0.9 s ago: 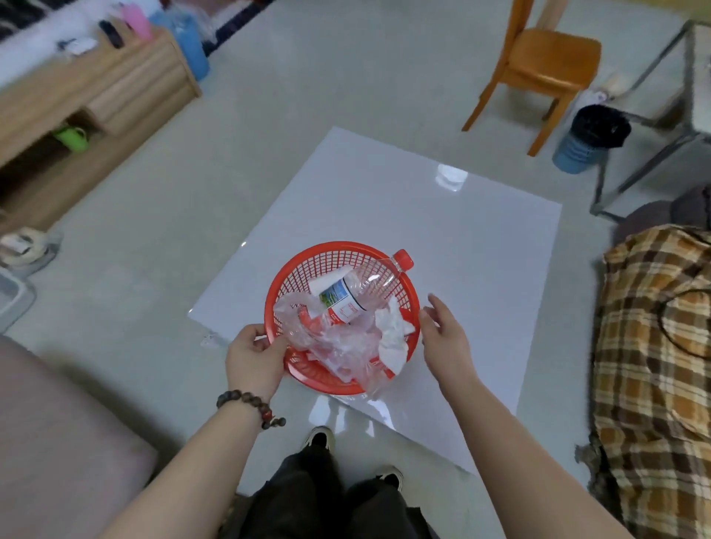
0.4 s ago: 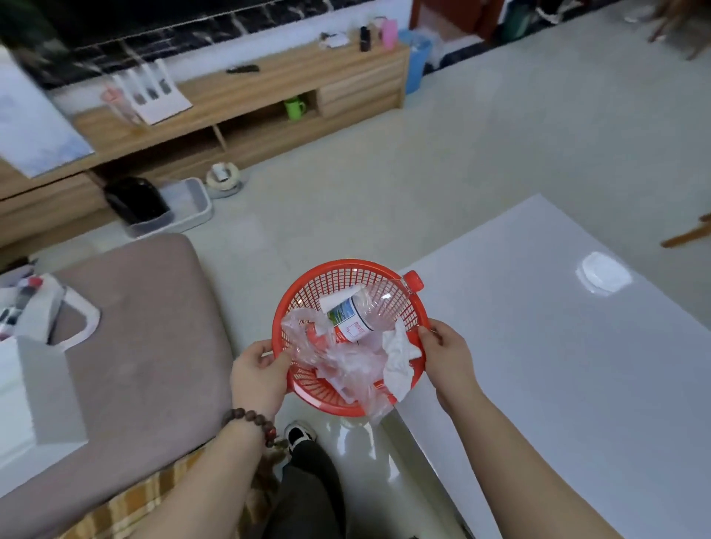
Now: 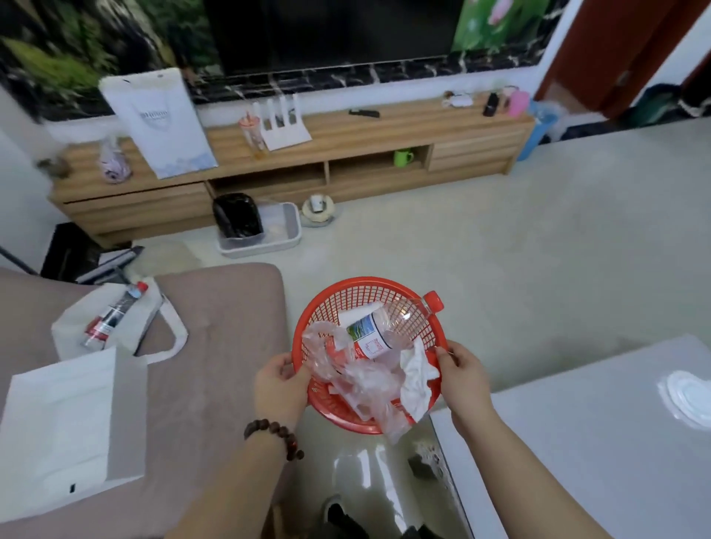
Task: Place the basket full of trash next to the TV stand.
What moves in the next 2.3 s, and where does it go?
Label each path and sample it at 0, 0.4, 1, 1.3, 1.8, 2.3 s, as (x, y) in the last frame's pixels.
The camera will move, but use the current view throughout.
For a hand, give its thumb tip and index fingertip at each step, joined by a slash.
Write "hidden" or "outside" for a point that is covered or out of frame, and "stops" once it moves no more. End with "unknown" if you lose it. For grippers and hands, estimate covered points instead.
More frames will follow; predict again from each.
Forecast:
red plastic basket full of trash: (369, 355) (357, 260) (389, 156) (382, 147) (375, 170) (371, 185)
left hand: (313, 353)/(306, 357) (313, 262)/(311, 262) (359, 156)/(358, 154) (358, 142)/(356, 148) (357, 170)/(358, 169) (361, 184)/(352, 184)
right hand: (440, 346)/(428, 344) (413, 249)/(403, 251) (424, 152)/(418, 154) (412, 142)/(408, 148) (395, 166)/(395, 168) (388, 184)/(388, 183)

